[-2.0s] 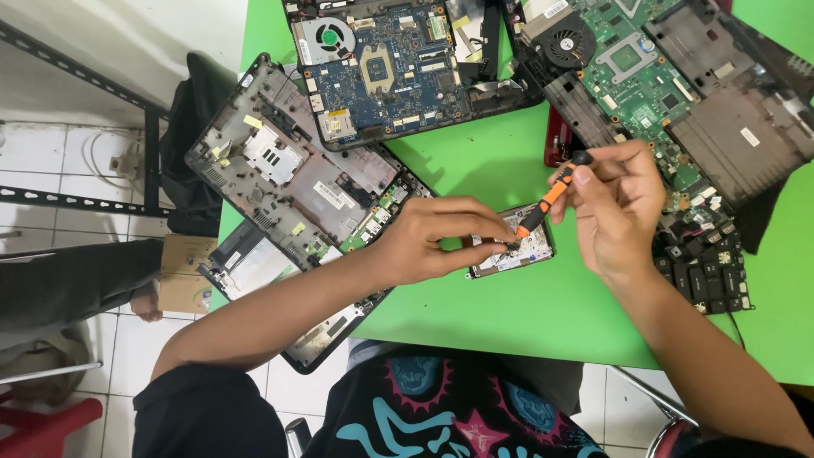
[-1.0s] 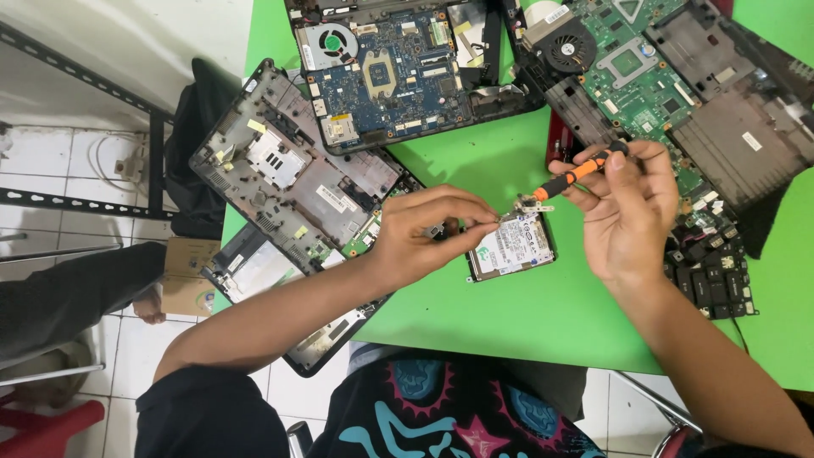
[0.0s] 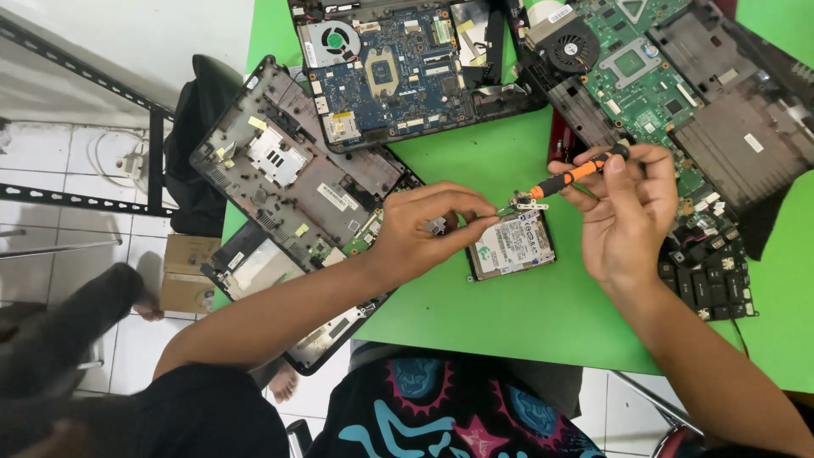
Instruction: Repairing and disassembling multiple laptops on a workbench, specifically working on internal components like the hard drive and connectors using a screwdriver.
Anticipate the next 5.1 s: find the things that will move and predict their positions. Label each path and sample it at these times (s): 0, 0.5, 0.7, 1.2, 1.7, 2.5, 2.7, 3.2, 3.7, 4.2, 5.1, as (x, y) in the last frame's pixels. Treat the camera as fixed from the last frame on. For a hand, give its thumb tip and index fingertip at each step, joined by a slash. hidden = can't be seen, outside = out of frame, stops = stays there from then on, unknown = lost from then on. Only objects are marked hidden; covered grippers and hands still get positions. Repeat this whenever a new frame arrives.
orange and black screwdriver: (571, 176) (573, 178) (573, 174) (615, 151) (629, 152) (660, 188) (652, 191) (651, 192) (648, 203) (653, 202) (648, 208)
laptop hard drive: (510, 246) (510, 246) (510, 246) (515, 247) (527, 222) (536, 234) stops
left hand: (491, 222)/(492, 213) (490, 218)/(491, 209) (495, 220)/(494, 208) (514, 291)/(500, 193) (508, 244)/(542, 202) (519, 229)/(548, 232) stops
right hand: (615, 161)/(627, 161) (618, 166)/(634, 164) (617, 163)/(630, 163) (664, 135)/(673, 140) (683, 132)/(693, 136) (709, 170)/(733, 151) (702, 172)/(721, 154) (700, 177)/(723, 159) (696, 190)/(725, 179) (702, 191)/(732, 180) (688, 199)/(723, 188)

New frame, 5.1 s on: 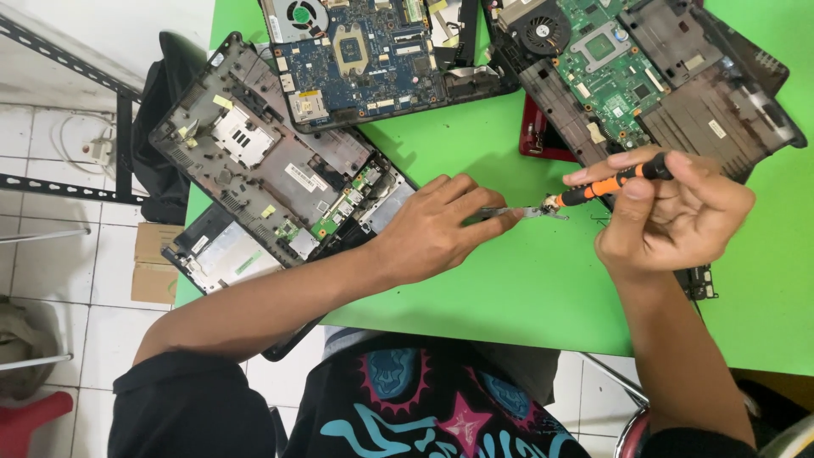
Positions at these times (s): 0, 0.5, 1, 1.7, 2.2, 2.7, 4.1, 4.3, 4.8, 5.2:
orange and black screwdriver: (608, 186) (604, 187) (601, 183) (563, 183) (573, 178) (566, 179) (584, 183) (580, 185) (583, 185) (583, 178)
right hand: (646, 176)/(678, 164) (631, 185)/(678, 184) (617, 180)/(673, 171) (576, 187)/(607, 171) (589, 170)/(628, 156) (583, 173)/(623, 170) (594, 179)/(645, 163) (601, 181)/(638, 169) (604, 178)/(637, 171) (603, 173)/(637, 162)

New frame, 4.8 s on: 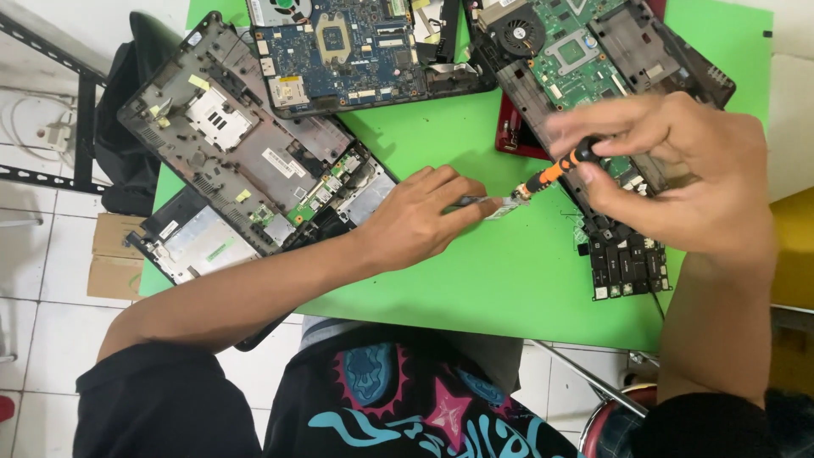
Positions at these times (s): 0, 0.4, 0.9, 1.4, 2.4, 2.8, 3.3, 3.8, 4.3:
right hand: (572, 166)/(602, 158) (572, 162)/(602, 151) (564, 173)/(607, 158) (564, 175)/(601, 143) (570, 159)/(538, 145) (552, 164)/(564, 137) (560, 154)/(577, 115) (560, 153)/(563, 133) (566, 149)/(562, 129)

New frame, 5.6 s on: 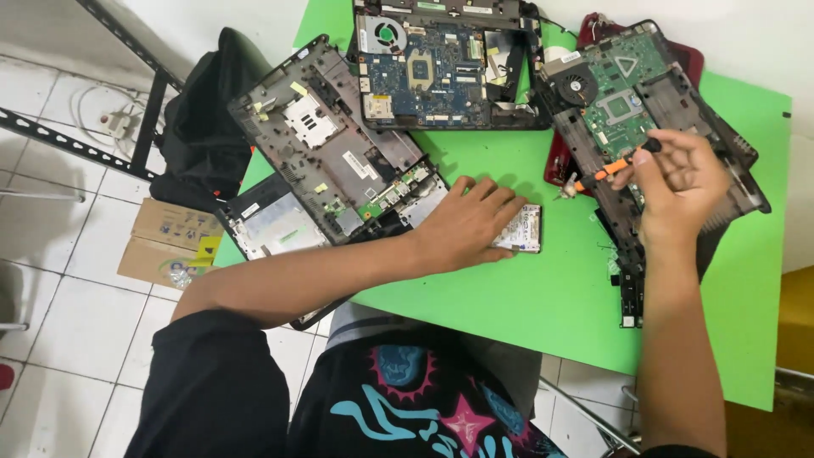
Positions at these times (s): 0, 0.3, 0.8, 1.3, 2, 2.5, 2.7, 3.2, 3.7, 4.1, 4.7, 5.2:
orange and black screwdriver: (610, 168) (628, 172) (617, 178) (616, 179) (611, 180) (585, 196) stops
left hand: (512, 256)/(523, 200) (511, 246)/(520, 196) (522, 230)/(522, 202) (528, 229)/(519, 209) (527, 250)/(526, 199) (536, 225)/(534, 208) (535, 226)/(533, 210) (537, 232)/(536, 216) (527, 217)/(531, 204) (527, 213)/(532, 199) (530, 213)/(530, 204) (531, 214)/(530, 206)
right hand: (637, 150)/(646, 139) (664, 149)/(673, 138) (644, 154)/(654, 144) (644, 154)/(654, 145) (652, 160)/(655, 150) (618, 179)/(624, 171) (619, 180)/(623, 174) (616, 180)/(626, 179) (614, 177)/(607, 173) (619, 176)/(608, 179) (614, 176)/(610, 187) (611, 178)/(607, 186)

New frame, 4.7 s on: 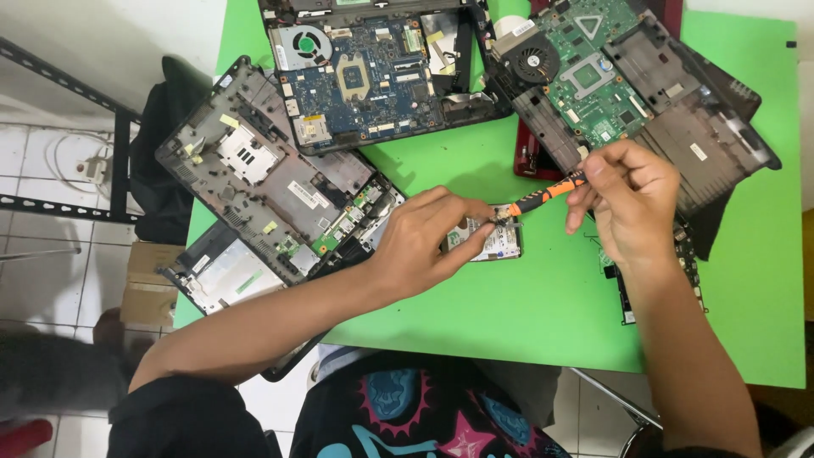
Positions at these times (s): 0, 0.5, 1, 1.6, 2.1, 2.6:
right hand: (586, 161)/(584, 172) (582, 164)/(580, 172) (584, 168)/(583, 175) (588, 162)/(582, 168) (601, 157)/(589, 164) (583, 161)/(570, 182)

